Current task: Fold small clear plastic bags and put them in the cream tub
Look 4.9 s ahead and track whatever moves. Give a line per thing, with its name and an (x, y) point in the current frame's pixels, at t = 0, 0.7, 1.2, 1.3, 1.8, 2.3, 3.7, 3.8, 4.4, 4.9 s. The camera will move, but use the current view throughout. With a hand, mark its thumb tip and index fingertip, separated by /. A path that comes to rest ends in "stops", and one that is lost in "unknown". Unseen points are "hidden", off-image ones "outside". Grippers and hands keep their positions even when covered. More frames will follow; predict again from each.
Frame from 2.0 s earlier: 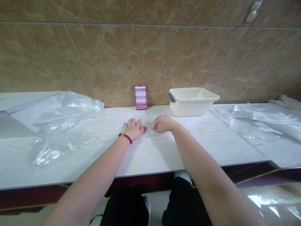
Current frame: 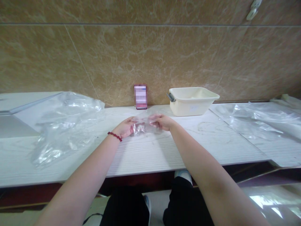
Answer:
small clear plastic bag: (144, 126) (144, 125) (144, 117) (142, 114) (142, 114) (142, 115) (143, 116) (143, 116) (143, 117) (143, 118)
left hand: (138, 122)/(141, 118) (134, 116)/(141, 118) (133, 116)/(138, 114) (132, 115)/(137, 112) (133, 115)/(138, 112) (133, 116)/(138, 112) (133, 115)/(138, 112) (133, 115)/(138, 112) (136, 119)/(139, 115) (139, 124)/(139, 114)
right hand: (151, 119)/(149, 119) (153, 119)/(155, 118) (152, 116)/(154, 114) (149, 118)/(151, 117) (150, 119)/(152, 114) (151, 118)/(151, 118) stops

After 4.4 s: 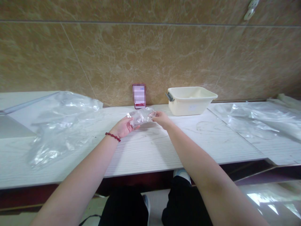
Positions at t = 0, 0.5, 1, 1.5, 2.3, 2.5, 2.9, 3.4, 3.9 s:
small clear plastic bag: (142, 116) (141, 118) (141, 118) (143, 117) (146, 120) (143, 124) (139, 128) (144, 126) (144, 130)
left hand: (134, 118)/(137, 114) (137, 124)/(138, 113) (137, 121)/(130, 108) (137, 121)/(137, 113) (137, 127)/(138, 119) (139, 130)/(141, 121) (139, 132)/(144, 122) (139, 131)/(140, 119) (138, 131)/(143, 117)
right hand: (149, 117)/(148, 117) (149, 116)/(150, 118) (149, 117)/(150, 118) (151, 115)/(152, 111) (159, 114)/(156, 115) (150, 114)/(147, 114) (141, 126)/(140, 121) (150, 121)/(153, 116) (143, 127)/(146, 129)

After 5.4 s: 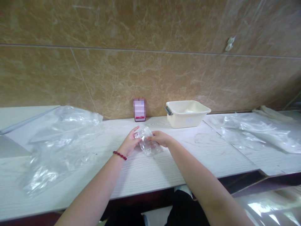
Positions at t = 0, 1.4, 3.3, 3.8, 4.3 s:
small clear plastic bag: (149, 141) hidden (179, 112) (182, 111) (184, 110)
left hand: (143, 138)/(140, 126) (144, 137)/(142, 130) (145, 140)/(147, 134) stops
right hand: (146, 139)/(146, 139) (185, 116)/(188, 115) (186, 113)/(186, 113) unknown

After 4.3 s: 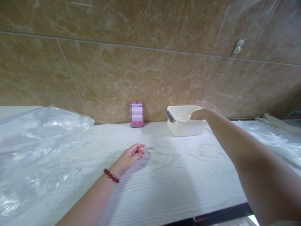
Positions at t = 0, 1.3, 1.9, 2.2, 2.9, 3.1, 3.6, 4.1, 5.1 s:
thin clear plastic bag: hidden hidden hidden hidden (95, 126) (128, 132) (137, 147) (140, 152) (144, 152)
left hand: (143, 153)/(145, 147) (130, 146)/(133, 139) (102, 144)/(103, 137) (82, 143)/(83, 140) (101, 124)/(100, 129) (128, 124)/(129, 129) (136, 137)/(136, 140) (137, 137)/(140, 145) (136, 138)/(134, 139)
right hand: (190, 113)/(193, 116) (143, 144)/(142, 146) (153, 138)/(152, 141) (152, 138)/(151, 141) (148, 141)/(147, 143) (143, 148)/(143, 140) (147, 144)/(145, 143) (144, 159)/(143, 147) (158, 133)/(155, 138)

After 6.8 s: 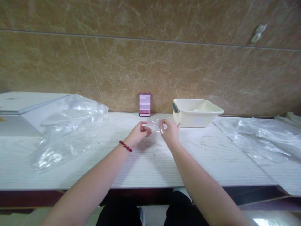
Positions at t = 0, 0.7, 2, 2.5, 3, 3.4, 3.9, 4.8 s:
thin clear plastic bag: (154, 129) (150, 132) (147, 129) (142, 130) (144, 127) (142, 128) (146, 129) (148, 135)
left hand: (151, 130)/(149, 124) (142, 121)/(143, 123) (137, 118)/(135, 120) (137, 118)/(136, 120) (130, 118)/(129, 120) (128, 121)/(126, 121) (144, 124)/(143, 125) (148, 136)/(148, 130)
right hand: (160, 122)/(159, 124) (165, 120)/(162, 125) (169, 121)/(168, 122) (154, 133)/(150, 130) (166, 120)/(164, 120) (163, 124)/(159, 122) (150, 129)/(153, 123) (163, 125)/(161, 123)

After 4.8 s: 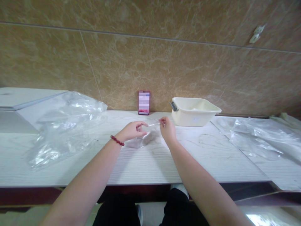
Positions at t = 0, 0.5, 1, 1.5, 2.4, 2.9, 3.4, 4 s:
thin clear plastic bag: (147, 133) (145, 124) (148, 119) (146, 129) (149, 128) (151, 129) (148, 107) (146, 133)
left hand: (147, 134)/(147, 128) (131, 116)/(129, 116) (130, 113)/(128, 113) (142, 124)/(142, 122) (143, 125)/(142, 121) (146, 116)/(146, 117) (143, 96)/(143, 95) (136, 146)/(138, 147)
right hand: (162, 123)/(160, 121) (163, 118)/(161, 119) (174, 114)/(174, 113) (149, 132)/(149, 120) (159, 117)/(161, 119) (159, 113)/(160, 114) (161, 99)/(163, 99) (160, 146)/(156, 146)

